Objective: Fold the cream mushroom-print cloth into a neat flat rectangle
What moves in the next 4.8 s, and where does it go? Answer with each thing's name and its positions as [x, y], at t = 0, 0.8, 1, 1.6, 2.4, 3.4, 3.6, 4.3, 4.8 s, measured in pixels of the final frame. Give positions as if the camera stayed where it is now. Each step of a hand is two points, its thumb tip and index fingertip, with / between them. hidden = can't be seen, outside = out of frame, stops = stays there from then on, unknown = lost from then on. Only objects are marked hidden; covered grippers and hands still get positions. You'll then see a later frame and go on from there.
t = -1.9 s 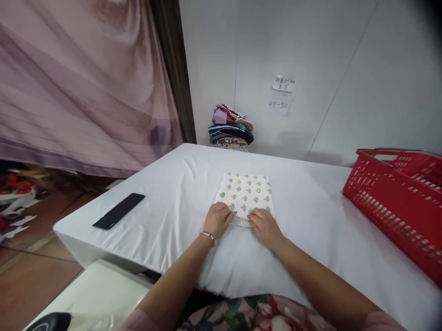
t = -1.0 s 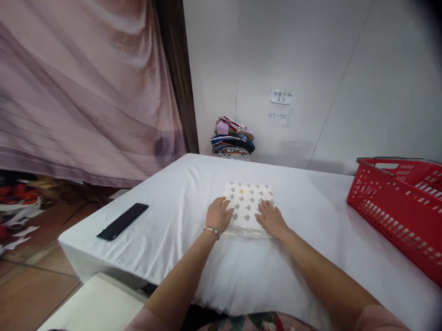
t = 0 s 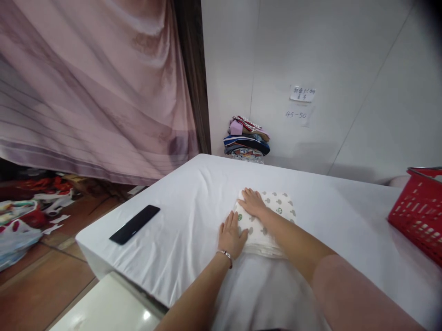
cream mushroom-print cloth: [265, 222] [265, 218] [266, 219] [278, 220] [278, 218] [276, 214] stops
left hand: [245, 230]/[238, 213] [242, 228]/[234, 212] [246, 231]/[239, 216] [259, 243]/[259, 235] [240, 201]/[240, 194] [275, 232]/[276, 220] [276, 234]/[277, 223] [287, 252]/[290, 239] [287, 255]/[291, 240]
right hand: [239, 198]/[242, 189] [290, 220]/[296, 207] [291, 219]/[296, 202] [259, 225]/[259, 212] [276, 234]/[272, 222] [279, 232]/[273, 221] [307, 222]/[298, 216] [313, 221]/[313, 223] [299, 217]/[297, 205]

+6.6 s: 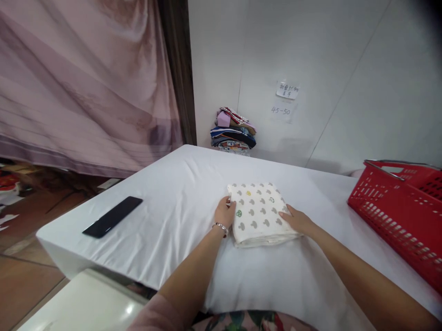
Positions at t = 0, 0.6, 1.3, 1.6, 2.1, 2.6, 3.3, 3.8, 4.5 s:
left hand: [233, 203]/[231, 198] [239, 213]/[232, 202] [230, 228]/[238, 222] [232, 228]/[237, 220] [244, 225]/[247, 226] [250, 231]/[253, 232] [251, 230]/[254, 233] [253, 229]/[253, 232] [250, 230]/[252, 228]
right hand: [281, 212]/[284, 204] [276, 219]/[273, 204] [280, 231]/[278, 217] [275, 233]/[269, 225] [264, 230]/[262, 236] [265, 230]/[262, 237] [264, 233]/[257, 232] [264, 231]/[258, 235] [261, 230]/[259, 235]

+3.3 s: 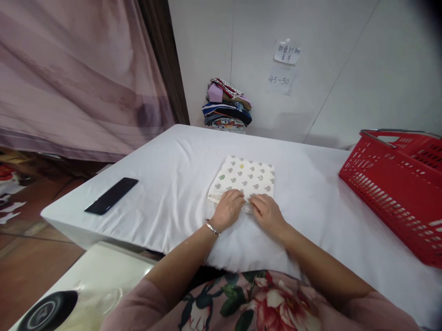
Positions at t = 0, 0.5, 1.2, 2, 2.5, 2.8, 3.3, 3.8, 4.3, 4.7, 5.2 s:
left hand: [242, 202]/[246, 205] [244, 201]/[245, 204] [241, 202]/[244, 200] [246, 205]/[247, 206] [245, 203]/[246, 206] [246, 205]/[247, 203] [230, 199]/[235, 197] [225, 205]/[234, 200] [228, 203]/[233, 198] stops
right hand: [254, 204]/[248, 203] [254, 202]/[250, 206] [252, 202]/[250, 206] [254, 202]/[250, 205] [252, 208]/[248, 205] [253, 205]/[246, 203] [253, 206]/[246, 204] [248, 212]/[244, 207] stops

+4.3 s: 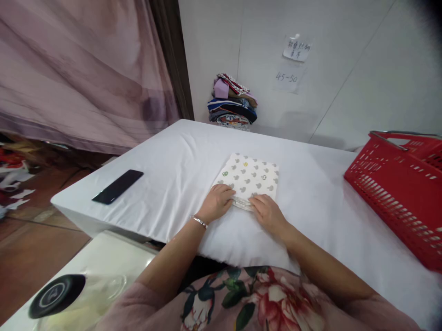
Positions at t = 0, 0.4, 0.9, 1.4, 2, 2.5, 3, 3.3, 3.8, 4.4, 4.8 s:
left hand: [231, 199]/[236, 194] [231, 198]/[235, 195] [232, 199]/[235, 195] [234, 198]/[236, 195] [234, 201]/[235, 195] [235, 200]/[235, 196] [234, 204]/[235, 197] [235, 201]/[235, 197] [235, 201]/[234, 198] [230, 196]/[234, 195] [221, 195]/[227, 192]

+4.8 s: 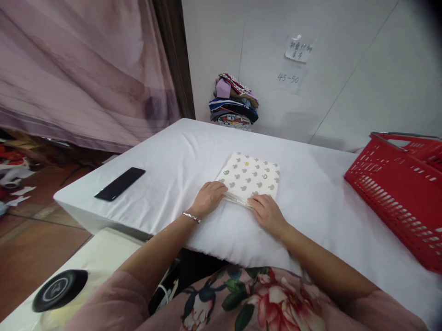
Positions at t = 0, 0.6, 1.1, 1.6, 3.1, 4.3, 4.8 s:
cream mushroom-print cloth: [249, 179] [249, 180] [248, 180] [248, 180] [254, 188] [257, 189] [258, 178]
left hand: [223, 194]/[228, 191] [213, 193]/[222, 188] [239, 205]/[247, 194] [239, 206]/[246, 194] [233, 195]/[229, 191] [239, 172]/[229, 164] [241, 179]/[233, 168]
right hand: [255, 207]/[247, 202] [256, 208]/[245, 202] [260, 213]/[250, 203] [265, 219]/[257, 204] [251, 190]/[250, 179] [272, 180]/[277, 170] [272, 164]/[271, 155]

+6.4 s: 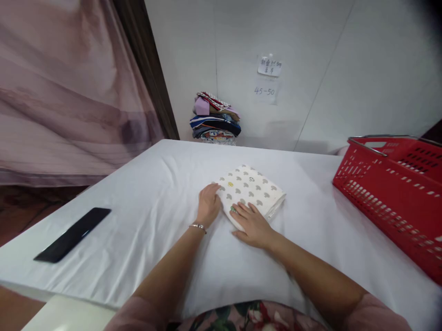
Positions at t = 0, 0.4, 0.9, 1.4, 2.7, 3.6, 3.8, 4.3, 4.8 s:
left hand: [216, 196]/[221, 187] [240, 210]/[243, 206] [260, 222]/[258, 219] [256, 215]/[255, 224] [261, 224]/[259, 220] [262, 232]/[266, 215] [263, 234]/[267, 216] [271, 239]/[267, 216] [242, 209]/[238, 197]
right hand: [233, 235]/[229, 213] [280, 188]/[276, 186] [280, 203]/[272, 197] [278, 201]/[271, 200] [278, 204]/[272, 208] [265, 200]/[263, 192] [267, 199]/[265, 194] [250, 187]/[251, 179] [242, 181]/[243, 172]

